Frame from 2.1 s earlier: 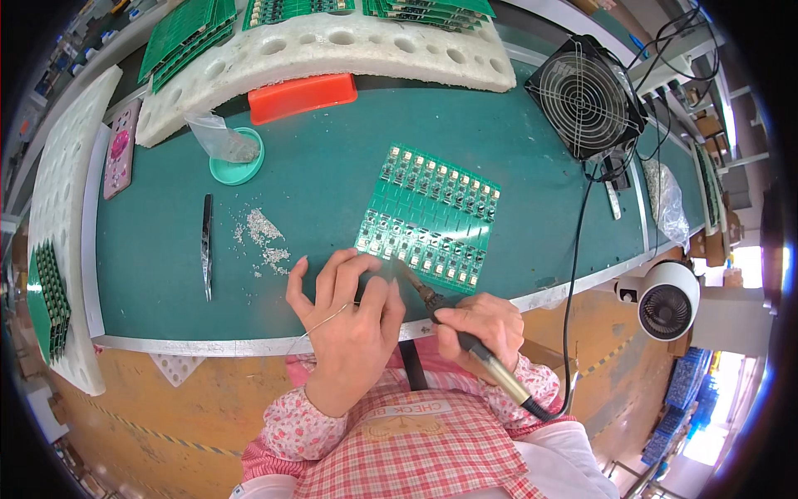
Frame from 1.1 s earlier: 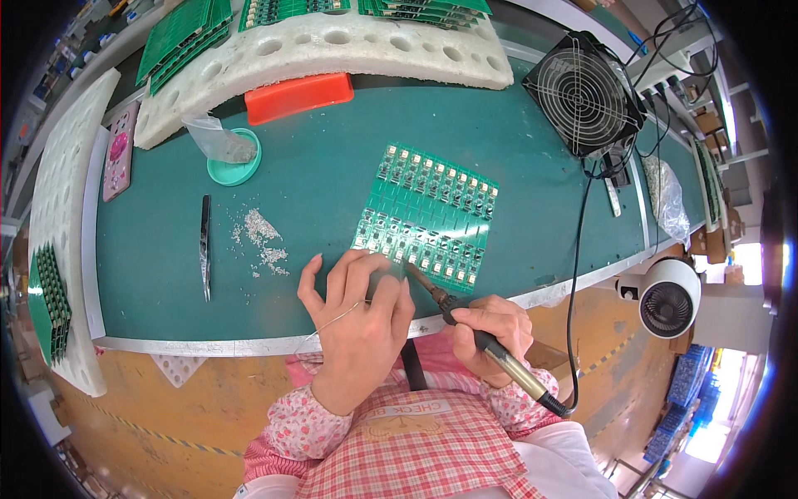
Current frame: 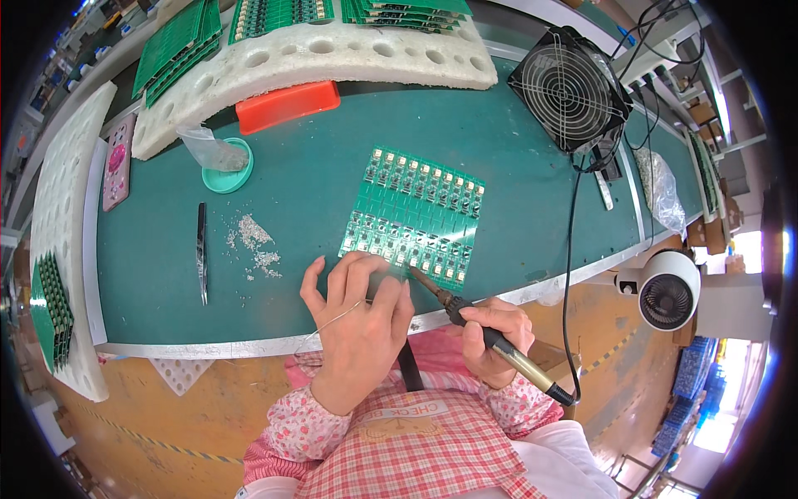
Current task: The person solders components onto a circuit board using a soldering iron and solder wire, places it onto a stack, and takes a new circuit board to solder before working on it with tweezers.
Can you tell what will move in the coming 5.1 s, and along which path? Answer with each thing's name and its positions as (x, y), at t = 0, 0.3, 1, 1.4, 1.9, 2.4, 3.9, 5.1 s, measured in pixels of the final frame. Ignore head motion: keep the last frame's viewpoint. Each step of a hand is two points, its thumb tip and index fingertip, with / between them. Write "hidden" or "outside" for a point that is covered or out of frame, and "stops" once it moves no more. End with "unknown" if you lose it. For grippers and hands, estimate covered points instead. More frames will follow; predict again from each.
soldering iron: (486, 333) (484, 333) (485, 338) (482, 336) (472, 341) (478, 322) (486, 342) (478, 348)
thin solder wire: (345, 313) (346, 313) (343, 314) (344, 314) (341, 319) (371, 349) (362, 339) (362, 332)
left hand: (396, 288)/(388, 297) (398, 289)/(390, 297) (397, 290)/(388, 301) (393, 293)/(388, 297) (390, 298)/(387, 301) (419, 349)/(410, 346) (407, 309)/(403, 325) (407, 308)/(401, 314)
right hand: (458, 315)/(469, 310) (454, 316)/(465, 310) (454, 323)/(465, 317) (454, 318)/(466, 314) (446, 327)/(453, 322) (446, 341)/(450, 327) (465, 325)/(465, 326) (460, 336)/(463, 330)

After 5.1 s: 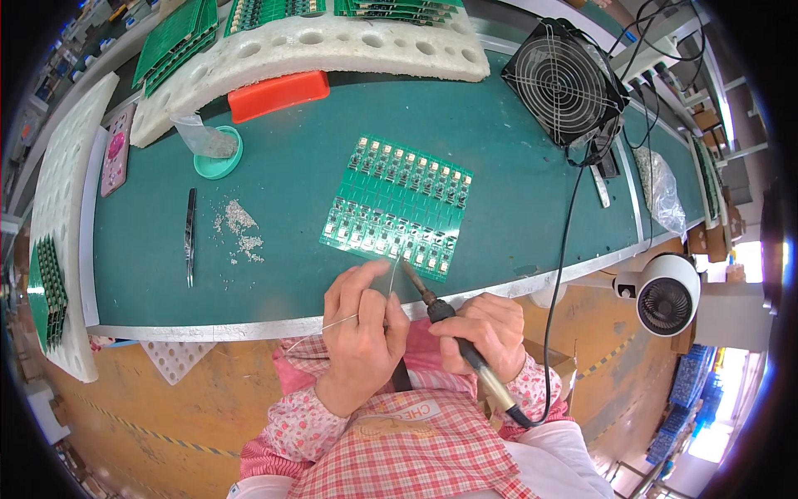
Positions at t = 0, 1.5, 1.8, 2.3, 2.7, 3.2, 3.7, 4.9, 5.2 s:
soldering iron: (461, 342) (484, 335) (503, 334) (502, 334) (491, 339) (509, 338) (509, 336) (513, 335) (523, 336)
thin solder wire: (343, 321) (357, 319) (357, 318) (367, 316) (368, 315) (365, 317) (376, 315) (374, 316) (381, 318)
left hand: (390, 299)/(384, 304) (399, 299)/(397, 303) (401, 301)/(398, 305) (410, 298)/(406, 304) (410, 298)/(405, 302) (410, 301)/(406, 305) (421, 300)/(417, 302) (420, 302)/(415, 313) (427, 304)/(423, 309)
right hand: (442, 329)/(446, 323) (464, 321)/(464, 320) (480, 326)/(483, 322) (479, 324)/(482, 320) (472, 323)/(474, 321) (486, 329)/(487, 326) (489, 328)/(490, 323) (492, 326)/(494, 325) (507, 330)/(506, 325)

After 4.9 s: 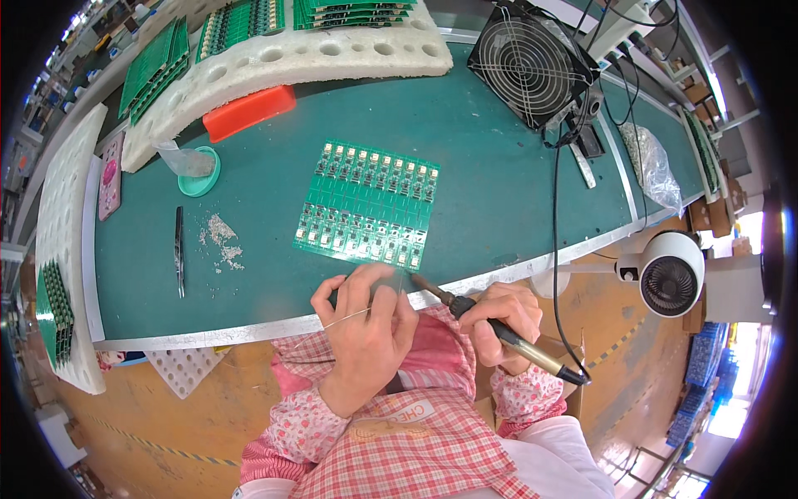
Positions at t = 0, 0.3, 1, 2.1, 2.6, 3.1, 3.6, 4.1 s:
green circuit board panel: (368, 205) (368, 205) (368, 205) (368, 205) (376, 205) (373, 188) (369, 189) (374, 195)
soldering iron: (491, 326) (501, 326) (499, 325) (464, 198) (466, 163) (504, 170) (500, 224) (498, 228)
thin solder wire: (352, 316) (359, 317) (363, 312) (347, 325) (347, 326) (263, 304) (247, 279) (248, 281)
left hand: (397, 298)/(392, 310) (405, 300)/(399, 305) (408, 295)/(403, 298) (398, 305)/(388, 313) (402, 307)/(391, 314) (301, 266)/(321, 271) (302, 215)/(323, 203) (303, 219)/(325, 207)
right hand: (468, 318)/(470, 317) (483, 321)/(483, 316) (480, 318)/(479, 313) (446, 214)/(447, 174) (432, 187)/(447, 132) (466, 170)/(490, 129) (456, 224)/(495, 187) (454, 238)/(494, 201)

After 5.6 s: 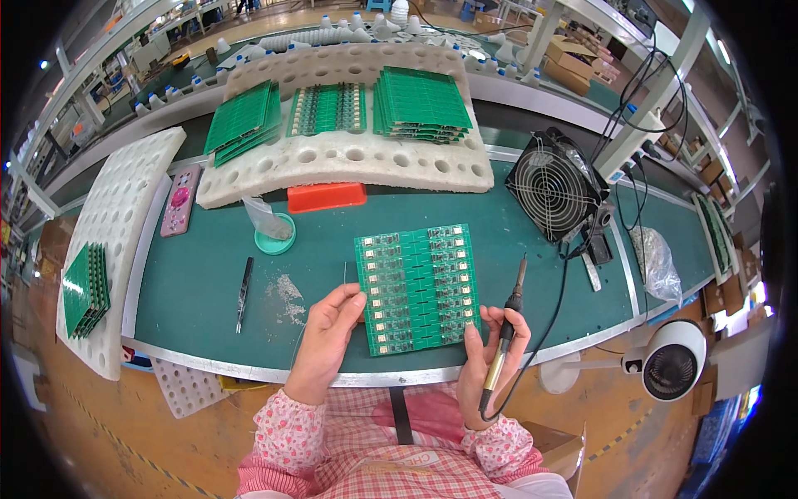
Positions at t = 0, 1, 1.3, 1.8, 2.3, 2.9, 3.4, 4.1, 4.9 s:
green circuit board panel: (418, 289) (421, 329) (415, 325) (415, 325) (415, 325) (418, 327) (418, 324) (404, 305) (395, 309)
soldering iron: (507, 329) (501, 304) (502, 344) (428, 407) (416, 408) (489, 337) (503, 306) (501, 320) (491, 328)
thin solder wire: (344, 274) (292, 381) (304, 380) (318, 378) (323, 378) (308, 380) (332, 397) (318, 326) (331, 297)
left hand: (360, 297)/(374, 292) (343, 377)/(340, 380) (350, 369)/(345, 376) (364, 364)/(358, 366) (365, 363)/(361, 364) (357, 374)/(349, 382) (379, 389)/(374, 390) (353, 343)/(353, 328) (339, 330)/(347, 316)
right hand: (468, 333)/(504, 310) (477, 315)/(481, 290) (474, 341)/(474, 329) (405, 395)/(405, 387) (399, 393)/(395, 386) (469, 341)/(473, 318) (472, 313)/(487, 274) (474, 327)/(494, 298) (454, 338)/(483, 307)

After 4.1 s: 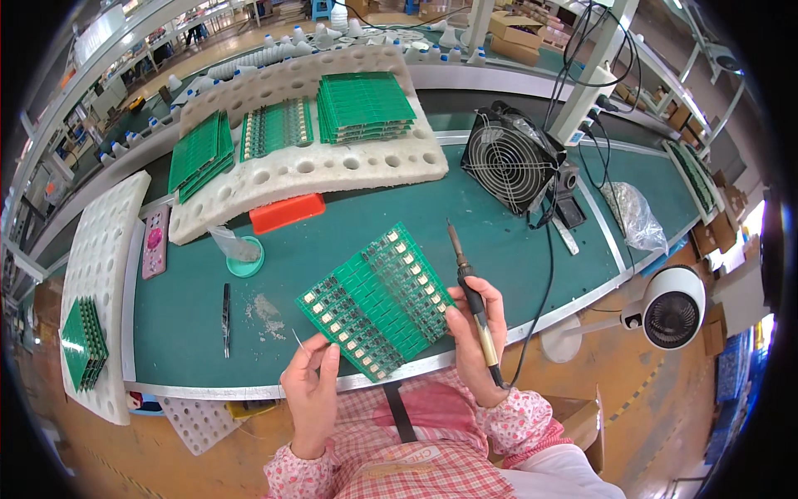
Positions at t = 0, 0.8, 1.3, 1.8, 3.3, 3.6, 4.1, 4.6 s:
green circuit board panel: (377, 303) (370, 309) (380, 330) (386, 317) (380, 307) (382, 294) (369, 274) (366, 276)
soldering iron: (474, 301) (466, 310) (452, 360) (491, 380) (468, 299) (479, 300) (460, 316) (458, 318)
thin solder wire: (297, 338) (305, 309) (310, 291) (302, 300) (316, 398) (306, 333) (293, 300) (289, 299)
left hand: (333, 349)/(331, 334) (318, 338)/(324, 324) (329, 314)/(333, 296) (345, 288)/(347, 286) (355, 380)/(352, 392) (317, 352)/(325, 343) (320, 317)/(311, 294) (316, 319)/(307, 295)
right hand: (448, 312)/(464, 281) (432, 327)/(454, 291) (429, 370)/(440, 350) (464, 390)/(476, 374) (438, 314)/(449, 279) (449, 306)/(466, 276) (421, 325)/(445, 299) (417, 327)/(442, 300)

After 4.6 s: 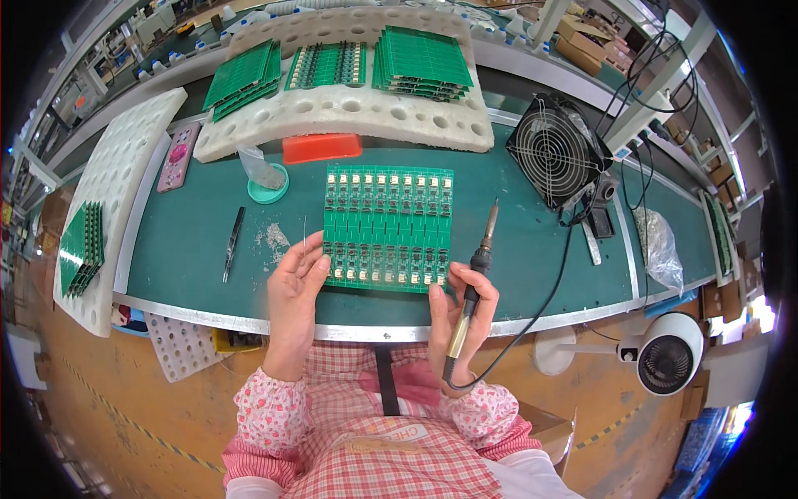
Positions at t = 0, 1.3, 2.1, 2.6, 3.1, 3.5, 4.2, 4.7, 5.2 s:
green circuit board panel: (388, 228) (379, 233) (386, 235) (386, 237) (374, 251) (368, 286) stops
soldering iron: (473, 293) (469, 294) (450, 311) (445, 312) (451, 316) (463, 296) (422, 290) (423, 304) (449, 297)
thin solder wire: (304, 233) (314, 235) (323, 206) (324, 204) (319, 212) (335, 235) stops
left hand: (327, 259)/(323, 234) (321, 258)/(330, 239) (322, 220)/(341, 214) (320, 221)/(343, 216) (312, 226)/(337, 229) (324, 249)/(345, 252) (326, 250)/(348, 255) unknown
right hand: (429, 293)/(461, 270) (435, 292)/(458, 271) (396, 318)/(421, 315) (395, 319)/(419, 316) (409, 323)/(432, 315) (476, 291)/(458, 280) (419, 282)/(407, 279) (409, 300)/(401, 293) (449, 292)/(435, 281)

